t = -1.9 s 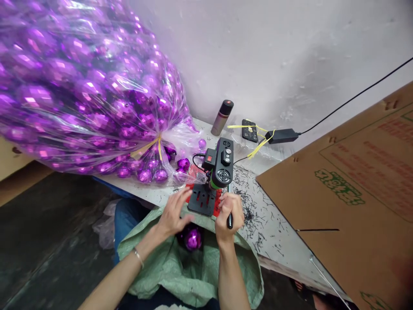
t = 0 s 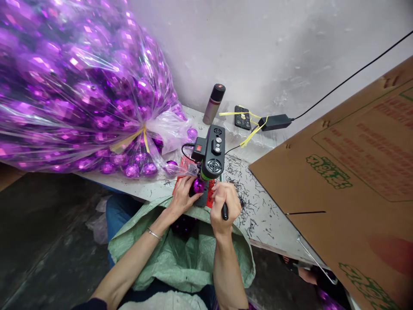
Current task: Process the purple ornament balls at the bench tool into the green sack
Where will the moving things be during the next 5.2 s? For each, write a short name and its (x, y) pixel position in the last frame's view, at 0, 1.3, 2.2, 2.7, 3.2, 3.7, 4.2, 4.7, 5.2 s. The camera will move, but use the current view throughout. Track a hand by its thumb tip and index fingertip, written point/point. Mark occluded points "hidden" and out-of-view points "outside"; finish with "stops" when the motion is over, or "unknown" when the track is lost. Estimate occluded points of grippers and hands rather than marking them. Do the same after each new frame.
purple ornament ball: (199, 185) (189, 178) (199, 185) (199, 185) (197, 187) (193, 192) (180, 258) hidden hidden
purple ornament ball: (171, 167) (171, 167) (171, 167) (171, 167) (171, 167) (171, 167) (173, 166) (175, 172) (194, 186)
black drill press lever: (225, 210) (223, 212) (220, 213) (215, 214) (216, 213) (231, 203) (222, 210) (231, 204) (230, 206)
left hand: (200, 191)/(197, 177) (190, 181)/(188, 171) (200, 192)/(198, 177) (201, 192)/(198, 178) (202, 193)/(198, 177) (200, 200)/(197, 184) (174, 169)/(174, 163) (174, 171)/(173, 163) (197, 192)/(191, 179)
right hand: (220, 189)/(211, 199) (219, 191)/(211, 201) (218, 194)/(209, 201) (214, 199)/(206, 201) (215, 200)/(207, 204) (224, 186)/(215, 197) (219, 191)/(211, 201) (225, 183)/(215, 197) (225, 184)/(215, 197)

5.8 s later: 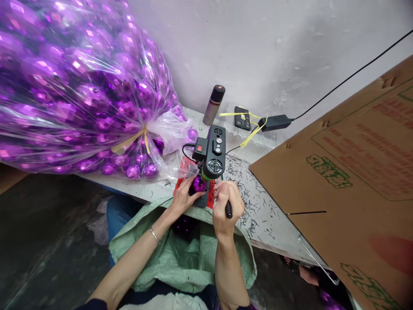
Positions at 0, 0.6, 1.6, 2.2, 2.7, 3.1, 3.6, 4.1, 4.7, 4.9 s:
purple ornament ball: (199, 184) (199, 185) (198, 185) (197, 202) (189, 244) hidden hidden hidden hidden hidden
purple ornament ball: hidden hidden hidden hidden hidden hidden (182, 178) (195, 184) (198, 186) (199, 185)
black drill press lever: (228, 208) (224, 211) (214, 213) (219, 215) (217, 213) (218, 214) (227, 209) stops
left hand: (201, 191)/(198, 176) (200, 193)/(198, 177) (201, 193)/(199, 177) (182, 197)/(184, 183) (167, 143)/(172, 138) (171, 147)/(167, 140) (178, 176)/(181, 175) (199, 190)/(192, 176) (203, 194)/(198, 179) (203, 192)/(199, 178)
right hand: (224, 188)/(215, 199) (221, 191)/(212, 201) (213, 200)/(205, 203) (217, 195)/(208, 203) (217, 196)/(208, 204) (217, 197)/(208, 203) (222, 188)/(213, 197) stops

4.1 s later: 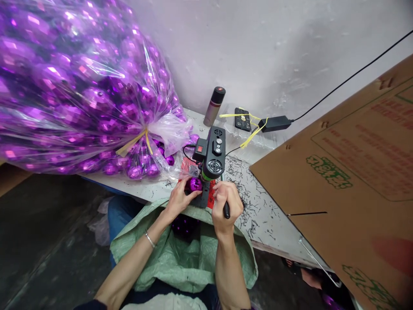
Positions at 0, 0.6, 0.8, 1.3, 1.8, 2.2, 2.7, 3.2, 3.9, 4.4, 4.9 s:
purple ornament ball: (170, 160) (170, 160) (170, 160) (170, 160) (170, 160) (170, 160) (170, 160) (172, 168) (174, 178) (192, 182) (197, 185)
black drill press lever: (226, 209) (224, 210) (225, 210) (217, 214) (216, 214) (215, 213) (229, 202) (223, 209) (226, 210) (228, 208) (226, 211)
left hand: (199, 191)/(192, 177) (203, 194)/(198, 179) (203, 192)/(199, 179) (204, 193)/(199, 179) (203, 193)/(199, 179) (204, 192)/(199, 179) (201, 194)/(195, 179) (172, 166)/(175, 161) (170, 175)/(172, 172) (194, 186)/(189, 176) (199, 192)/(196, 178)
right hand: (222, 188)/(212, 198) (221, 190)/(212, 198) (221, 190)/(212, 198) (215, 197)/(207, 201) (214, 199)/(206, 201) (214, 199)/(206, 202) (223, 184)/(214, 196) (218, 194)/(210, 202) (222, 191)/(212, 200) stops

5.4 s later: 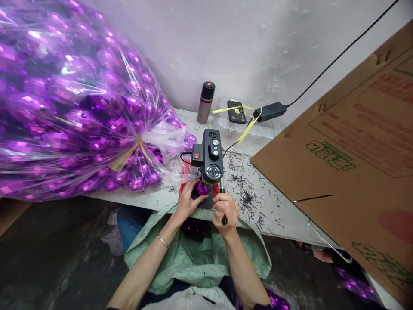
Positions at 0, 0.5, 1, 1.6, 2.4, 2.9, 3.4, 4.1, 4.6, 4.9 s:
purple ornament ball: (203, 188) (202, 187) (203, 188) (200, 236) hidden hidden hidden hidden hidden hidden
purple ornament ball: hidden hidden hidden hidden (163, 160) (194, 189) (202, 189) stops
black drill press lever: (224, 218) (222, 217) (220, 219) (231, 214) (228, 215) (232, 212) (231, 214) stops
left hand: (206, 193)/(201, 180) (205, 193)/(200, 180) (205, 192)/(199, 179) (196, 234)/(191, 215) (169, 164)/(163, 153) (201, 195)/(193, 182) (204, 195)/(199, 180) stops
right hand: (219, 205)/(212, 209) (219, 207)/(211, 208) (219, 208)/(211, 211) (225, 196)/(217, 208) (223, 196)/(216, 208) (225, 194)/(217, 204) (224, 196)/(216, 205) (224, 198)/(216, 207) stops

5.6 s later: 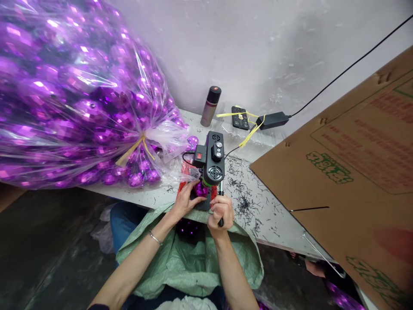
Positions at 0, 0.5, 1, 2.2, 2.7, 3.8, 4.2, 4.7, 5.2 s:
purple ornament ball: (201, 189) (202, 189) (201, 203) hidden hidden hidden hidden hidden hidden
purple ornament ball: hidden hidden hidden (188, 189) (203, 190) (202, 191) (199, 196) (190, 233) hidden
black drill press lever: (221, 220) (220, 220) (233, 217) (235, 216) (232, 218) (220, 220) (231, 218) (226, 220) (226, 220)
left hand: (203, 196)/(200, 182) (205, 198)/(200, 182) (203, 218)/(199, 199) (191, 189)/(185, 179) (204, 194)/(200, 180) (205, 197)/(201, 183) (202, 204)/(198, 189) (175, 159)/(179, 154) (190, 160)/(185, 158)
right hand: (219, 208)/(211, 212) (218, 208)/(209, 212) (227, 197)/(219, 211) (228, 195)/(220, 208) (225, 199)/(217, 209) (219, 209)/(209, 211) (226, 200)/(217, 210) (223, 203)/(215, 213) (223, 203)/(214, 212)

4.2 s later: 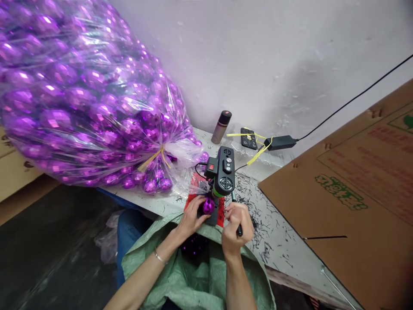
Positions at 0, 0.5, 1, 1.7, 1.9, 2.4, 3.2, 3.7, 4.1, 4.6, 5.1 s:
purple ornament ball: (208, 206) (198, 240) hidden hidden hidden hidden hidden hidden hidden hidden hidden
purple ornament ball: hidden hidden (193, 170) (206, 201) (207, 202) (197, 197) (209, 202) (210, 202) (210, 202) (210, 203) (198, 231)
black drill press lever: (239, 230) (234, 232) (234, 232) (243, 227) (242, 228) (241, 227) (241, 228) (229, 233) (228, 233) (227, 234) (237, 230)
left hand: (209, 217)/(207, 201) (186, 170)/(191, 166) (200, 172)/(195, 170) (208, 208)/(205, 193) (209, 210)/(206, 193) (199, 200)/(195, 190) (211, 210)/(207, 196) (210, 209)/(206, 196) (211, 209)/(207, 196) (212, 210)/(207, 195) (198, 242)/(197, 222)
right hand: (235, 211)/(225, 221) (232, 214)/(223, 223) (232, 215)/(222, 222) (237, 206)/(228, 217) (236, 208)/(227, 217) (236, 207)/(228, 218) (235, 208)/(227, 218) (228, 220)/(219, 222) (226, 220)/(218, 223) (227, 218)/(219, 224) (233, 211)/(224, 220)

